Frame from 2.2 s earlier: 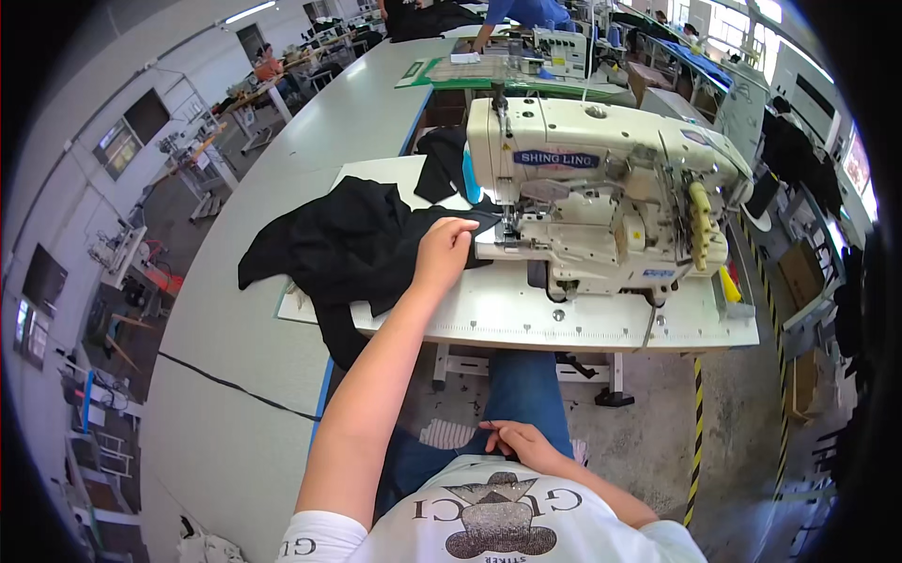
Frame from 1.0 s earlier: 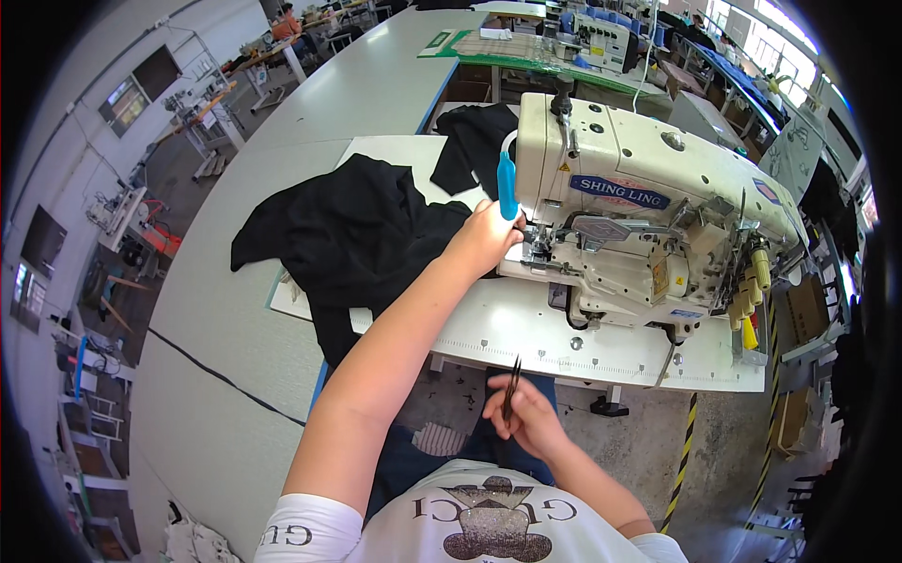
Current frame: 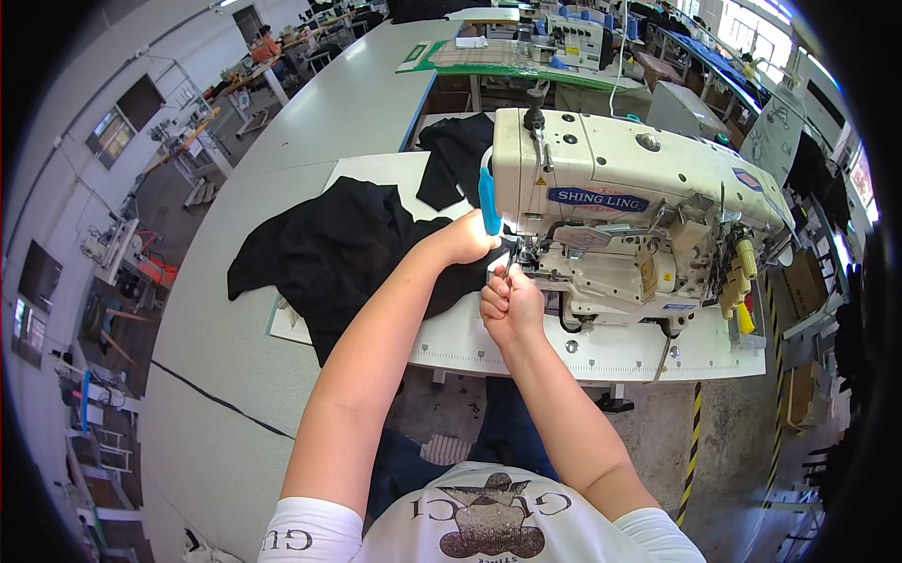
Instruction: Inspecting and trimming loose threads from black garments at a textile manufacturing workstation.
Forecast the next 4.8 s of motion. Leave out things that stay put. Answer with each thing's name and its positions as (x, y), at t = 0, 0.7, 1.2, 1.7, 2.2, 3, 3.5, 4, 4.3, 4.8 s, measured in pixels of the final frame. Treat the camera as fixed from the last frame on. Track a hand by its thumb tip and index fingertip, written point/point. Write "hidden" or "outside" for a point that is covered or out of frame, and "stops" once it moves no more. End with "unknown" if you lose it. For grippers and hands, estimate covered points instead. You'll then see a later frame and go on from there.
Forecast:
black garment: (350, 253) (324, 284) (257, 375) (266, 344) (282, 333) (335, 324) (323, 318) (291, 269) (206, 186) (177, 441)
black thread snips: (509, 263) (476, 307) (314, 343) (365, 337) (400, 316) (428, 287) (444, 265) (379, 316) (339, 346) (281, 393)
left hand: (500, 243)/(491, 240) (340, 319)/(331, 306) (214, 442)/(179, 416) (202, 430)/(170, 396) (173, 437)/(141, 414) (241, 460)/(233, 452) (263, 475)/(253, 464) (166, 248)/(185, 239) unknown
right hand: (514, 264)/(499, 268) (456, 316)/(451, 348) (317, 359)/(302, 357) (368, 351)/(358, 350) (407, 322)/(392, 319) (439, 288)/(425, 276) (450, 276)/(443, 250) (394, 133)/(405, 127) (267, 75)/(265, 70) (283, 398)/(273, 396)

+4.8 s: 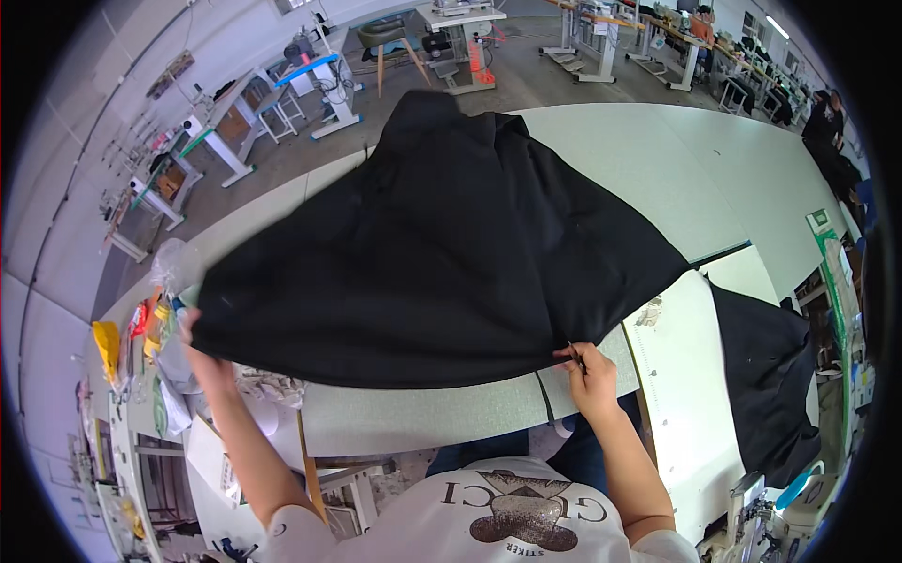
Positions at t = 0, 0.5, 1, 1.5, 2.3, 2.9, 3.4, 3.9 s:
black garment: (430, 253) (468, 267) (437, 265) (448, 259) (470, 264) (471, 267) (487, 299) (509, 314)
black thread snips: (578, 359) (520, 354) (614, 303) (675, 299) (697, 301) (703, 303) (653, 384) (672, 399)
left hand: (191, 317)/(196, 304) (446, 386)/(439, 333) (425, 315)/(430, 308) (402, 319)/(409, 309) (391, 323)/(404, 318) (391, 325)/(404, 320) (635, 342)/(630, 346) (657, 382)/(672, 358)
right hand: (571, 362)/(571, 353) (511, 361)/(517, 350) (604, 320)/(607, 314) (669, 312)/(667, 306) (687, 306)/(683, 315) (694, 306)/(688, 317) (643, 390)/(649, 386) (688, 386)/(659, 387)

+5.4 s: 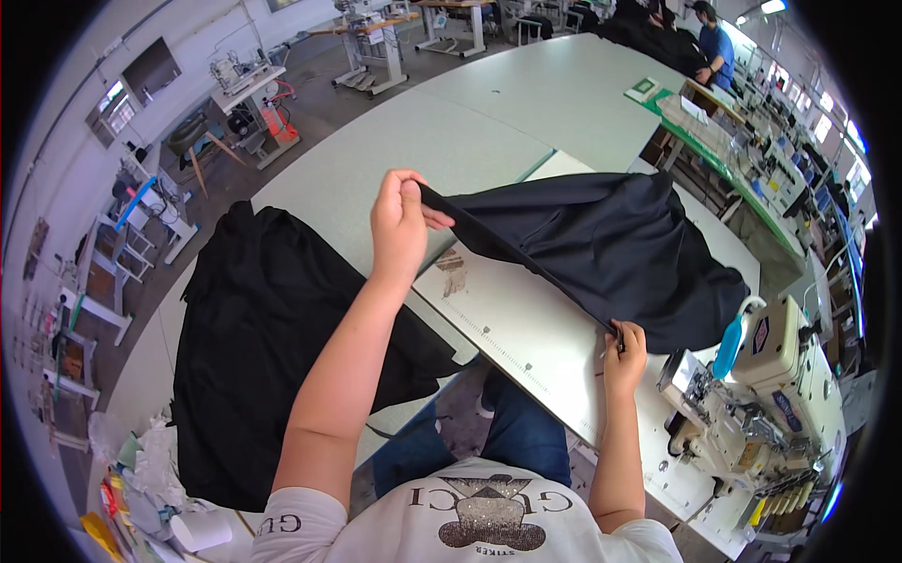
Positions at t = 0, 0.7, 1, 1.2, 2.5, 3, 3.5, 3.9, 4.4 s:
black garment: (606, 253) (364, 339) (381, 345) (386, 343) (428, 349) (507, 307) (532, 290) (474, 269) (391, 323)
black thread snips: (619, 338) (539, 271) (530, 273) (539, 269) (532, 287) (473, 309) (474, 276) (426, 94) (461, 260)
left hand: (410, 178)/(423, 182) (76, 322)/(86, 311) (104, 329)/(114, 321) (113, 329)/(125, 320) (155, 354)/(163, 348) (340, 377)/(347, 343) (343, 388)/(335, 383) (388, 450)/(403, 414) (398, 434)/(401, 410)
right hand: (613, 336)/(617, 324) (509, 284)/(514, 289) (503, 287)/(507, 292) (512, 281)/(514, 286) (513, 301)/(496, 309) (462, 330)/(445, 336) (461, 295)/(448, 301) (413, 96)/(406, 101) (325, 309)/(320, 307)

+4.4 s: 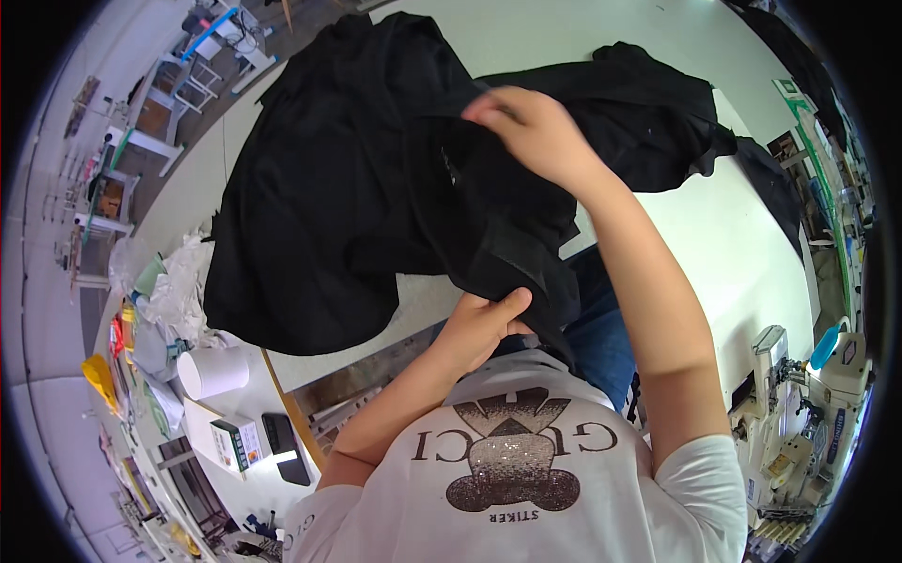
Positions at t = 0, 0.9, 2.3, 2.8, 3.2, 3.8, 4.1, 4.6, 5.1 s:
black garment: (543, 162) (559, 172) (562, 183) (543, 170) (529, 162) (534, 152) (538, 153) stops
black thread snips: (712, 115) (619, 353) (664, 362) (658, 340) (659, 334) (653, 335) (652, 332) (627, 315) (588, 290)
left hand: (526, 290)/(529, 264) (559, 325)/(569, 301) (596, 340)/(603, 327) (585, 328)/(590, 315) (537, 295)/(537, 280) (510, 259)/(517, 249) (547, 280)/(554, 273) (557, 286)/(567, 283) (556, 291)/(566, 280)
right hand: (487, 112)/(476, 110) (601, 340)/(611, 326) (640, 365)/(650, 336) (624, 342)/(636, 318) (631, 339)/(639, 321) (629, 339)/(635, 323) (633, 334)/(635, 320) (633, 307)/(627, 283) (586, 297)/(592, 280)

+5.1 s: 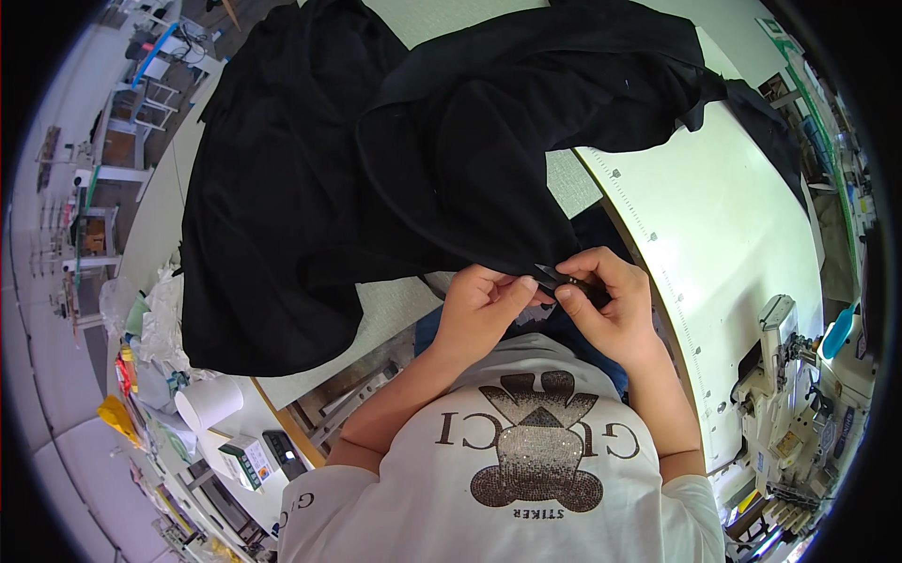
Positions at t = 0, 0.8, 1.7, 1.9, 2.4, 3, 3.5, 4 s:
black thread snips: (567, 280) (559, 285) (557, 285) (558, 283) (553, 281) (558, 282) (553, 285) (535, 295)
left hand: (530, 281)/(541, 267) (526, 284)/(535, 271) (531, 289)/(538, 273) (532, 288)/(538, 273) (531, 287)/(534, 278) (533, 285)/(538, 278) (531, 286)/(534, 280) (491, 261)/(502, 257)
right hand: (564, 288)/(570, 268) (553, 290)/(561, 276) (552, 289)/(560, 277) (552, 290)/(559, 276) (546, 286)/(555, 274) (553, 287)/(558, 275) (548, 287)/(553, 276) (532, 305)/(540, 290)

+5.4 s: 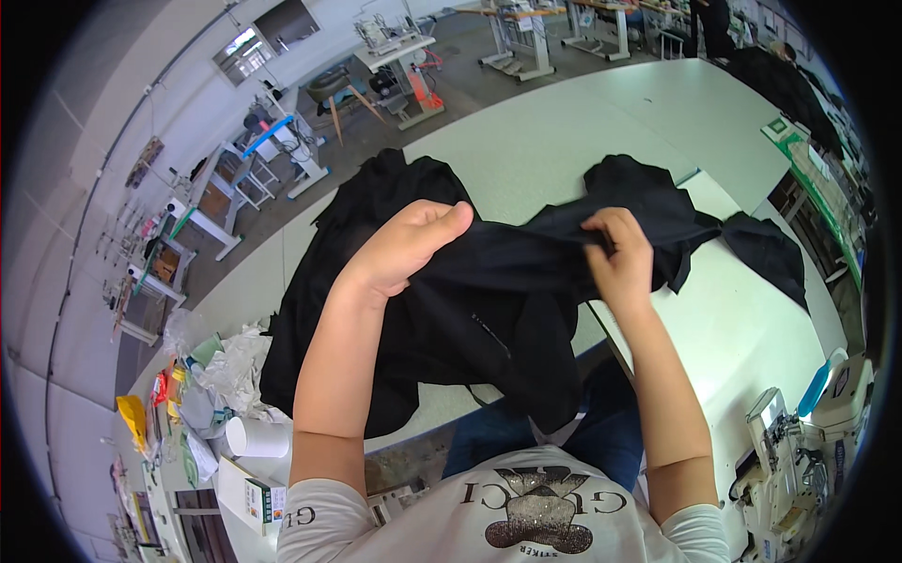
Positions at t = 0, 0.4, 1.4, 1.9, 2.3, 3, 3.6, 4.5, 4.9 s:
black garment: (528, 289) (515, 279) (496, 276) (609, 299) (443, 64) (407, 301) (417, 279) (436, 269) (432, 272)
black garment: (768, 253) (768, 253) (768, 253) (775, 247) (783, 241) (732, 299) (725, 308) stops
black thread snips: (598, 239) (694, 233) (743, 248) (778, 222) (814, 190) (615, 312) (654, 349) (633, 353) (623, 354)
left hand: (469, 206)/(447, 246) (355, 243)/(375, 244) (277, 240)/(283, 230) (457, 291)/(476, 278) (134, 85)/(140, 67) (278, 377)/(286, 345) (598, 322)/(611, 322) (595, 345)/(622, 321) (605, 330)/(618, 313)
right hand: (594, 243)/(596, 225) (678, 237)/(684, 232) (737, 243)/(735, 243) unknown

